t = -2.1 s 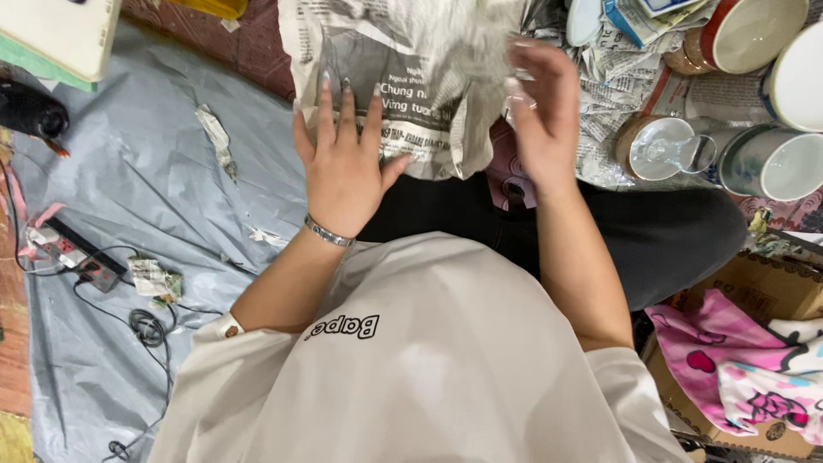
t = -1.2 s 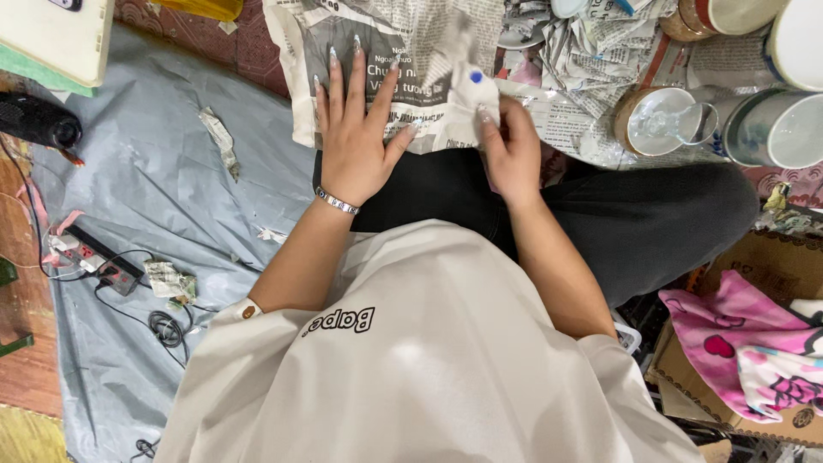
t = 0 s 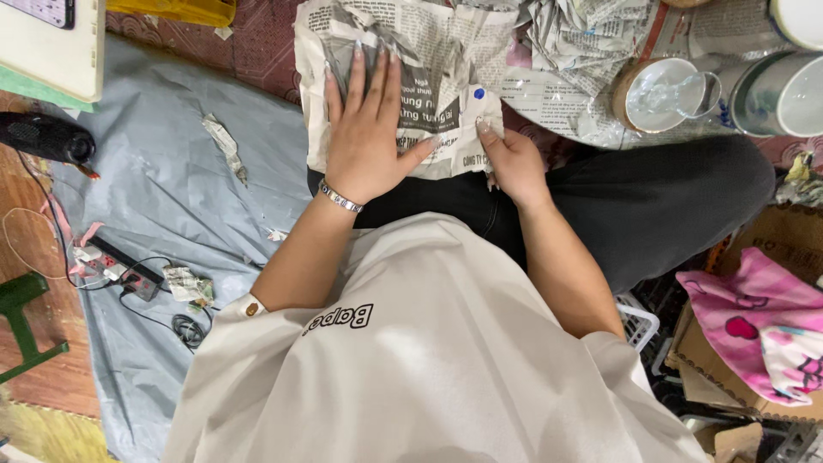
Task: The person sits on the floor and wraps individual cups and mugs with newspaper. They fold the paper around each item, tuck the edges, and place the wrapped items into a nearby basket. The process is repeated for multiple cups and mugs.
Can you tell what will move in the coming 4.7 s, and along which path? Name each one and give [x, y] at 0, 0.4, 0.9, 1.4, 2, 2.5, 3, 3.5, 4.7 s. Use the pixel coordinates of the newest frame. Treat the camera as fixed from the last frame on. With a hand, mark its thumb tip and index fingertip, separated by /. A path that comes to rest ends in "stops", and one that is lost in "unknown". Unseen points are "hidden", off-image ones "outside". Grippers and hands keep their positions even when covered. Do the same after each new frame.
newspaper sheet: [405, 87] [406, 78] [400, 78] [398, 79] [394, 79] [395, 80] [408, 81] [408, 82] [393, 105]
left hand: [433, 141]/[393, 60] [432, 136]/[406, 59] [434, 142]/[412, 67] [432, 138]/[406, 62] [409, 132]/[374, 63] [408, 88]/[390, 30] [417, 84]/[432, 33] [433, 104]/[429, 56] [414, 137]/[409, 88]
right hand: [482, 126]/[475, 144] [473, 119]/[500, 84] [448, 58]/[448, 68] [423, 92]/[415, 42] [409, 60]/[411, 9] [416, 59]/[416, 7] [453, 117]/[459, 67] [488, 126]/[511, 120] [449, 187]/[436, 179]

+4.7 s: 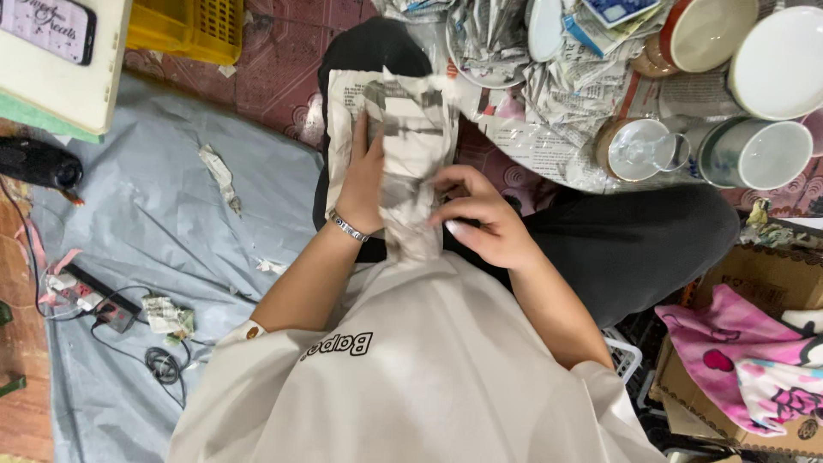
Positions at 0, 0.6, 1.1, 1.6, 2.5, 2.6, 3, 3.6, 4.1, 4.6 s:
newspaper sheet: [401, 154] [371, 158] [362, 167] [365, 168] [367, 160] [369, 159] [376, 156] [373, 163] [379, 163] [388, 181]
left hand: [418, 182]/[415, 137] [392, 163]/[381, 120] [338, 131]/[312, 88] [404, 223]/[405, 186] [328, 237]/[326, 215] [296, 233]/[289, 216] [387, 193]/[380, 147] [367, 238]/[362, 174] [340, 208]/[350, 180] [375, 222]/[384, 212]
right hand: [453, 232]/[441, 223] [386, 209]/[380, 152] [363, 226]/[352, 159] [366, 216]/[358, 156] [361, 188]/[370, 134] [363, 185]/[376, 132] [385, 196]/[383, 150] [424, 223]/[396, 216] [414, 214]/[399, 197] [434, 203]/[418, 191]

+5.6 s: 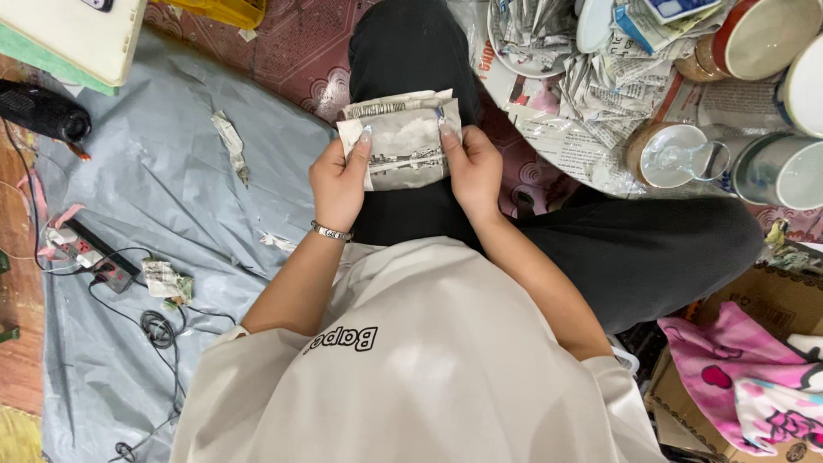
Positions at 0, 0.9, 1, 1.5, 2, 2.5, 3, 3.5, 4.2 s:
newspaper sheet: [401, 141] [408, 137] [410, 140] [415, 141] [413, 152] [414, 149] [430, 145] [445, 149] [421, 169]
left hand: [366, 138]/[366, 144] [421, 151]/[416, 97] [414, 145]/[410, 92] [412, 148]/[403, 95] [415, 151]/[411, 108] [406, 144]/[409, 105] [400, 120]/[390, 111] [409, 131]/[393, 127] [405, 201]/[423, 184]
right hand: [445, 131]/[451, 150] [448, 124]/[461, 138] [448, 124]/[463, 134] [445, 118]/[453, 97] [448, 115]/[454, 113] [459, 109]/[468, 112] [480, 129]/[489, 113] [482, 150]/[485, 132] [463, 217]/[446, 195]

